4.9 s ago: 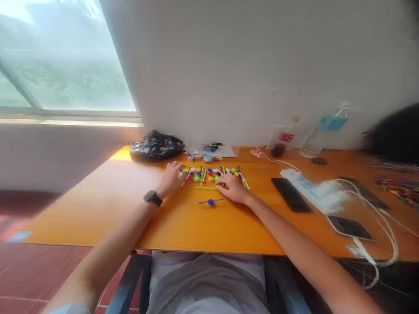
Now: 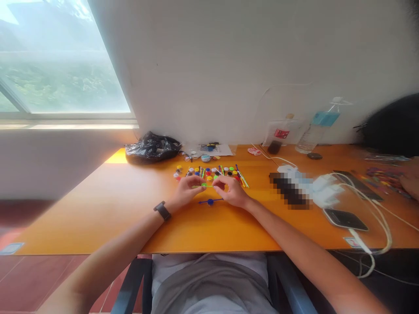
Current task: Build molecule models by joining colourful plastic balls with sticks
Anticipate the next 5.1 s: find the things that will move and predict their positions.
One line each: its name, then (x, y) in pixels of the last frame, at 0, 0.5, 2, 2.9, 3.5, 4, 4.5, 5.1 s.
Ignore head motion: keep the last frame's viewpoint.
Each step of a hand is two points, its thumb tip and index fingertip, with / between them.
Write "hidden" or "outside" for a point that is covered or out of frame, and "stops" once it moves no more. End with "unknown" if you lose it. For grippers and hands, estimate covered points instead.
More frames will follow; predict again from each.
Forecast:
lime green stick: (208, 185) (206, 182) (208, 193) (213, 195) stops
lime green ball: (204, 185) (207, 183) (210, 192) (214, 194) stops
red stick: (184, 181) (184, 181) (184, 181) (184, 181) (186, 181) (185, 181) (185, 181) (207, 185)
left hand: (208, 188)/(206, 184) (209, 188)/(211, 182) (211, 200)/(210, 188) (184, 180)/(184, 178) (184, 176)/(186, 179) (185, 183)/(182, 187) (185, 179)/(183, 182) (202, 191)/(201, 195)
right hand: (215, 187)/(214, 189) (216, 179)/(215, 180) (211, 202)/(209, 191) (215, 204)/(212, 193) (213, 206)/(211, 194) (211, 204)/(211, 194) (211, 203)/(211, 193) (216, 183)/(211, 179)

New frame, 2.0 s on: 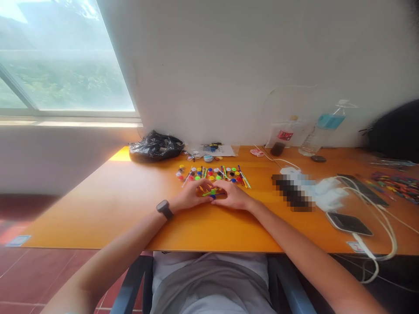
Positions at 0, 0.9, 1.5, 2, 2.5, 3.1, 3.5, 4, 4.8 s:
red stick: (185, 181) (185, 181) (188, 180) (187, 180) (187, 180) (210, 185) (212, 177) (210, 183) (210, 178)
red ball: (181, 179) hidden hidden hidden hidden hidden hidden (207, 185) (207, 181)
left hand: (213, 199)/(213, 188) (186, 179)/(186, 177) (187, 175)/(188, 178) (187, 182)/(185, 186) (188, 178)/(185, 182) (204, 191)/(203, 195) (204, 182)/(206, 179) (211, 186)/(210, 183) (205, 179)/(209, 179)
right hand: (213, 202)/(211, 191) (217, 204)/(214, 193) (214, 206)/(213, 194) (213, 204)/(213, 194) (213, 203)/(213, 192) (218, 183)/(214, 179) (220, 178)/(220, 181) (211, 182)/(211, 185) (213, 179)/(213, 182)

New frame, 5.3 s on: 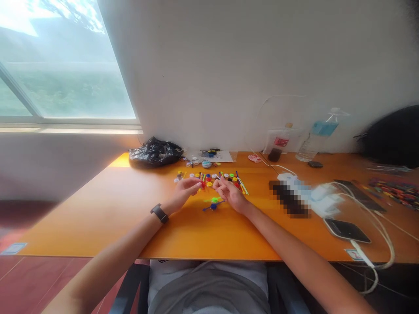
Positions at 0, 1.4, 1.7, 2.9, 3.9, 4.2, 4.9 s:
red stick: (206, 184) (208, 199) (210, 200) (203, 208) stops
red ball: (202, 184) (207, 199) (207, 200) (206, 205) stops
left hand: (202, 184)/(203, 185) (211, 202)/(210, 202) (212, 204)/(211, 202) (176, 178)/(180, 174) (180, 184)/(179, 187) (181, 183)/(179, 183) (181, 183)/(181, 187)
right hand: (222, 176)/(223, 198) (212, 208)/(220, 206) (213, 206)/(221, 206) (211, 199)/(220, 203) stops

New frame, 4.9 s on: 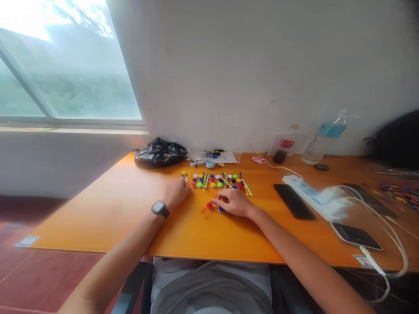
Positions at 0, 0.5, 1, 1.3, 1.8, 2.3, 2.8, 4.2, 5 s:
white stick: hidden (196, 183) (207, 185) (208, 185) (210, 192) (213, 192) (221, 181) (207, 194) (207, 196)
left hand: (185, 183)/(184, 187) (201, 182)/(195, 189) (207, 187)/(202, 195) (207, 188)/(202, 195) (211, 193)/(209, 199) (210, 191)/(208, 197) (213, 195)/(208, 195) (215, 197)/(214, 199) (214, 199)/(212, 201)
right hand: (215, 200)/(221, 205) (214, 199)/(217, 199) (212, 199)/(208, 191) (211, 199)/(207, 194) (209, 199)/(208, 202) (211, 195)/(213, 200) (219, 183)/(222, 187) (214, 196)/(213, 197) (214, 200)/(212, 199)

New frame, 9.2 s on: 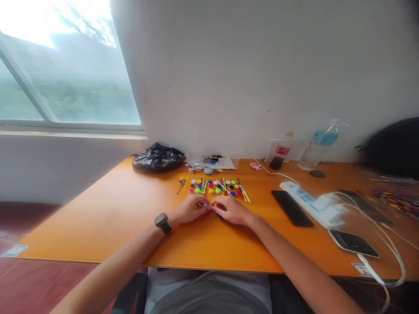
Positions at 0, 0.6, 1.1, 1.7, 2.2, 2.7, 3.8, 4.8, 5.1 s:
left hand: (212, 207)/(209, 210) (212, 207)/(209, 210) (212, 207)/(209, 210) (214, 203)/(211, 206) (211, 198)/(211, 202) (213, 200)/(214, 203) (210, 200)/(209, 198) (214, 203)/(215, 209) (216, 203)/(215, 212)
right hand: (213, 208)/(212, 210) (213, 208)/(212, 210) (213, 207)/(213, 210) (215, 198)/(211, 201) (213, 199)/(206, 198) (213, 200)/(206, 199) (213, 203)/(208, 204) stops

